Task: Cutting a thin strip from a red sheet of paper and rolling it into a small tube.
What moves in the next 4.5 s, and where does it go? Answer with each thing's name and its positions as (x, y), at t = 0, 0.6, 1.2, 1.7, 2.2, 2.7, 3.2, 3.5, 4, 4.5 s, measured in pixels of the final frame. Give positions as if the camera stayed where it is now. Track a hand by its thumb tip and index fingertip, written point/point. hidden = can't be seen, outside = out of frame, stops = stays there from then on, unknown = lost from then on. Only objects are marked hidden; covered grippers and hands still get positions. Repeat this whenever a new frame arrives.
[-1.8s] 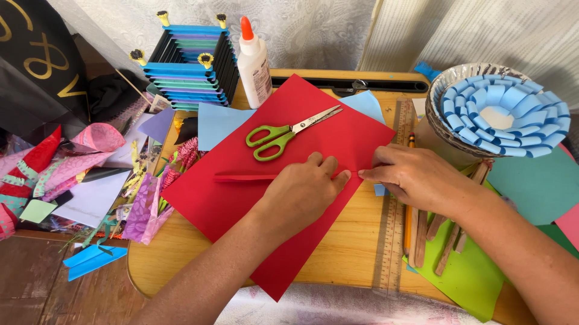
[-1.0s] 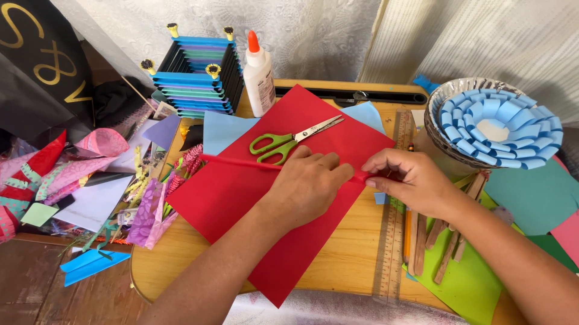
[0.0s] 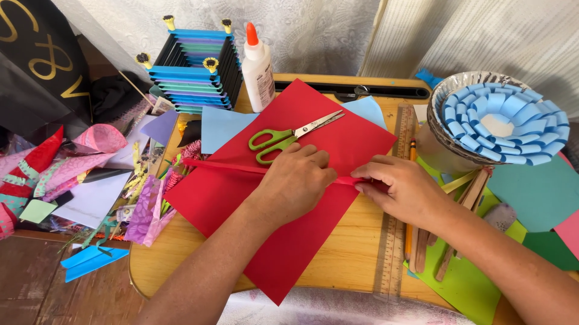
thin red paper strip: (264, 171) (267, 171) (266, 173) (266, 173) (266, 173) (266, 173) (274, 175) (275, 173) (273, 180) (273, 179)
left hand: (323, 173)/(324, 181) (320, 173)/(322, 185) (315, 175)/(321, 187) (317, 174)/(322, 187) (318, 173)/(321, 186) (318, 173)/(320, 186) (343, 177)/(339, 188) (333, 182)/(330, 191) (327, 189)/(328, 196) (329, 194)/(330, 196)
right hand: (359, 187)/(350, 177) (362, 183)/(353, 177) (367, 183)/(354, 181) (377, 183)/(360, 184) (379, 185)/(360, 184) (379, 183)/(362, 184) (378, 186)/(360, 187) (365, 187)/(352, 180) (377, 187)/(365, 185) (373, 188)/(366, 184)

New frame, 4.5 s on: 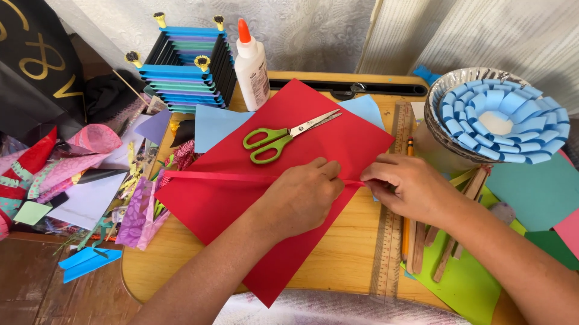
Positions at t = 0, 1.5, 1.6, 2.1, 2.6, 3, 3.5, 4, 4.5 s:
left hand: (326, 194)/(326, 195) (322, 196)/(330, 193) (323, 196)/(330, 193) (326, 195)/(330, 196) (338, 190)/(341, 197) (336, 192)/(345, 196) (336, 193)/(347, 196) (335, 192)/(349, 193) (336, 191)/(352, 191)
right hand: (371, 187)/(363, 183) (376, 186)/(367, 187) (376, 185)/(366, 187) (376, 186)/(367, 190) (378, 184)/(369, 188) (380, 186)/(378, 188) (378, 183)/(370, 185) (382, 186)/(370, 187) (387, 185)/(372, 188)

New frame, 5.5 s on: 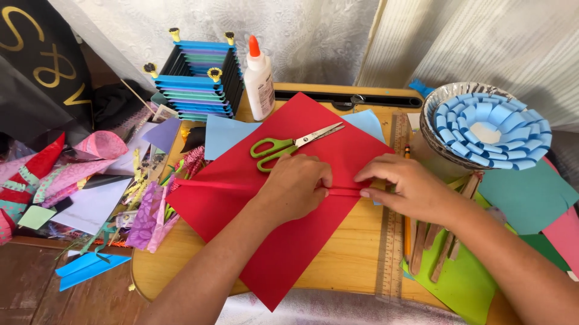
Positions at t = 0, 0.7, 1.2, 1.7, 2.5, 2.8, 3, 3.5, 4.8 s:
thin red paper strip: (260, 188) (350, 184) (397, 197) (356, 192) (383, 190) (467, 218) (471, 221) (402, 196) (407, 199)
left hand: (322, 192)/(326, 188) (327, 181)/(320, 186) (331, 183)/(325, 189) (333, 186)/(332, 188) (344, 185)/(348, 169) (345, 187)/(350, 174) (343, 184)/(346, 177) (315, 165)/(314, 168) (311, 164)/(309, 166)
right hand: (365, 192)/(356, 187) (406, 193)/(405, 196) (439, 224)/(432, 205) (366, 199)/(368, 212) (364, 199)/(358, 181) (353, 190)/(347, 190) (354, 189)/(349, 192) (431, 209)/(421, 213) (512, 222)/(505, 217)

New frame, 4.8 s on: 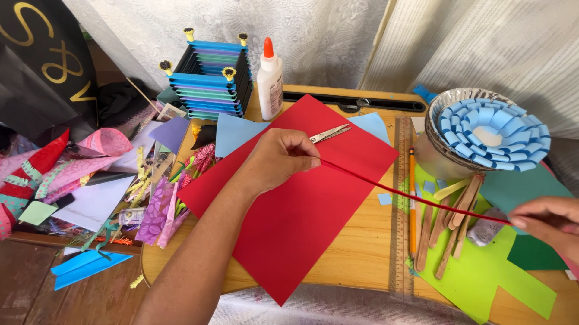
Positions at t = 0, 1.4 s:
thin red paper strip: (412, 198) (461, 186)
left hand: (320, 161)/(319, 163) (335, 157)/(337, 158)
right hand: (511, 222)/(505, 217) (350, 162)/(348, 162)

